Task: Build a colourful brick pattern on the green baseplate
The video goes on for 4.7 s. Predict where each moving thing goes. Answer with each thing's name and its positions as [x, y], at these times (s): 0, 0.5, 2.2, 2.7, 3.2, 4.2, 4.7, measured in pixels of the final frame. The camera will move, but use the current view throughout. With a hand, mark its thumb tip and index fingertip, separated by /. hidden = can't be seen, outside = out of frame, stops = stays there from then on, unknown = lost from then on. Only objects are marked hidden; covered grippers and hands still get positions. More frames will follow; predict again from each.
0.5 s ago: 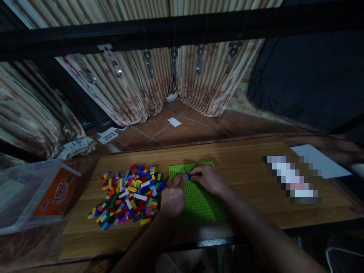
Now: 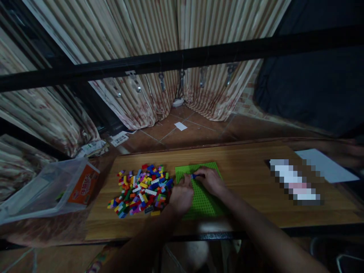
left hand: [185, 188]/[191, 179] [177, 186]/[186, 171] [189, 177]/[193, 180] [189, 177]/[194, 181] [189, 177]/[193, 177] [147, 166]/[148, 164] [140, 165]/[143, 163]
right hand: [196, 177]/[192, 177] [205, 169]/[200, 168] [199, 177]/[195, 174] [195, 172]/[196, 175] [195, 174]/[195, 176] [197, 176]/[194, 172] [183, 183]/[178, 179]

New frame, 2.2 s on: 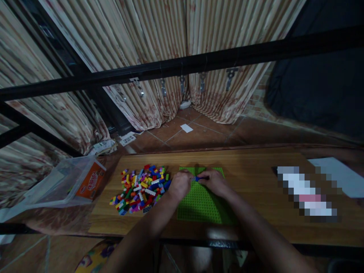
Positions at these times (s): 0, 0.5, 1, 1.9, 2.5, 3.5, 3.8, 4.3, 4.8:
left hand: [189, 180]/[193, 183] [189, 180]/[194, 184] [189, 180]/[193, 180] [147, 167]/[149, 165] [141, 166]/[144, 164] [180, 185]/[185, 177] [188, 188]/[189, 173] stops
right hand: [199, 181]/[196, 178] [196, 175]/[197, 178] [196, 177]/[196, 179] [197, 180]/[194, 176] [182, 186]/[177, 181] [209, 182]/[203, 177] [211, 183]/[206, 182] [210, 186]/[204, 180] [212, 179]/[204, 174]

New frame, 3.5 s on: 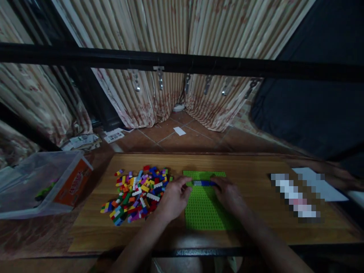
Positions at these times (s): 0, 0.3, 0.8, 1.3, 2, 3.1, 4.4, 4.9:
left hand: [190, 188]/[195, 181] [195, 193]/[196, 176] [195, 192]/[193, 174] [194, 192]/[194, 176] [197, 194]/[208, 179] [199, 193]/[208, 176] [139, 170]/[142, 162] [144, 170]/[147, 163]
right hand: [215, 186]/[208, 181] [217, 187]/[211, 186] [216, 190]/[210, 184] [217, 183]/[210, 178] [213, 180]/[208, 178] [214, 180]/[209, 175] [202, 180]/[202, 183] [169, 183]/[168, 181]

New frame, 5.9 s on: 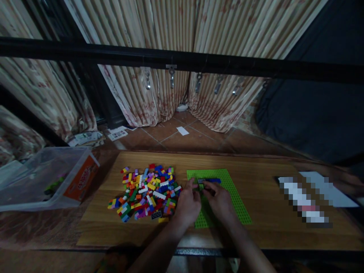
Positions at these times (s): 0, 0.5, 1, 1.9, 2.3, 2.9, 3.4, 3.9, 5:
wide grey brick: [156, 215] [156, 215] [156, 215] [156, 215] [156, 215] [156, 215] [156, 218] [168, 212] [204, 194]
left hand: [196, 193]/[195, 178] [198, 193]/[195, 178] [198, 195]/[197, 177] [145, 172]/[145, 163] [139, 173]/[140, 164] [160, 184]/[163, 178] [155, 179]/[157, 173] [156, 179]/[160, 175] [198, 196]/[198, 181]
right hand: [205, 189]/[201, 183] [204, 187]/[200, 186] [205, 192]/[198, 187] [182, 202]/[176, 198] [173, 204]/[169, 199] [178, 210]/[178, 202] [153, 224]/[158, 211] [167, 218]/[167, 206] [209, 198]/[206, 190]

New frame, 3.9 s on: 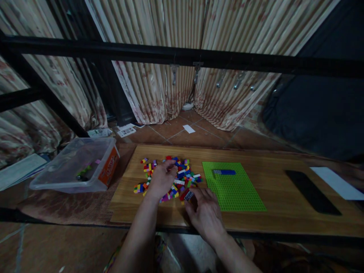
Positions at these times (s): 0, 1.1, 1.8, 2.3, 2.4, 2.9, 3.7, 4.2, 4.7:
wide grey brick: [189, 196] [220, 182] [220, 180] [219, 182] [219, 183] [218, 182] [218, 181] [218, 183] [219, 185]
left hand: [177, 166]/[179, 164] [214, 184]/[212, 172] [212, 182]/[210, 170] [214, 184]/[212, 172] [215, 184]/[213, 172] [215, 184]/[215, 173] [216, 185]/[214, 172] [194, 167]/[192, 158] [169, 160]/[169, 153]
right hand: [188, 201]/[187, 191] [225, 185]/[221, 179] [222, 183]/[221, 178] [222, 181]/[220, 182] [222, 180]/[220, 183] [219, 182]/[220, 184] [219, 179]/[224, 186] [219, 187]/[224, 189] [223, 183]/[227, 193]

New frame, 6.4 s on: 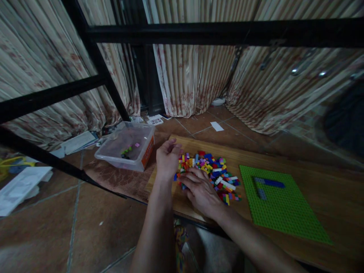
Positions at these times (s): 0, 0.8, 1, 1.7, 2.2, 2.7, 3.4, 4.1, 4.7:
small light blue brick: hidden hidden hidden hidden [209, 169] [218, 168] [222, 168] [215, 161] hidden
left hand: [181, 146]/[178, 140] [182, 146]/[179, 140] [182, 146]/[179, 140] [185, 146]/[181, 141] [210, 159]/[208, 169] [222, 158]/[218, 165] [216, 158]/[212, 162] [222, 163]/[218, 162] [226, 166]/[224, 168]
right hand: [186, 190]/[175, 180] [185, 183]/[179, 180] [184, 183]/[180, 181] [185, 182]/[178, 175] [207, 172]/[207, 153] [217, 173]/[215, 164] [222, 172]/[219, 167] [220, 161]/[213, 158] [231, 161]/[220, 164]

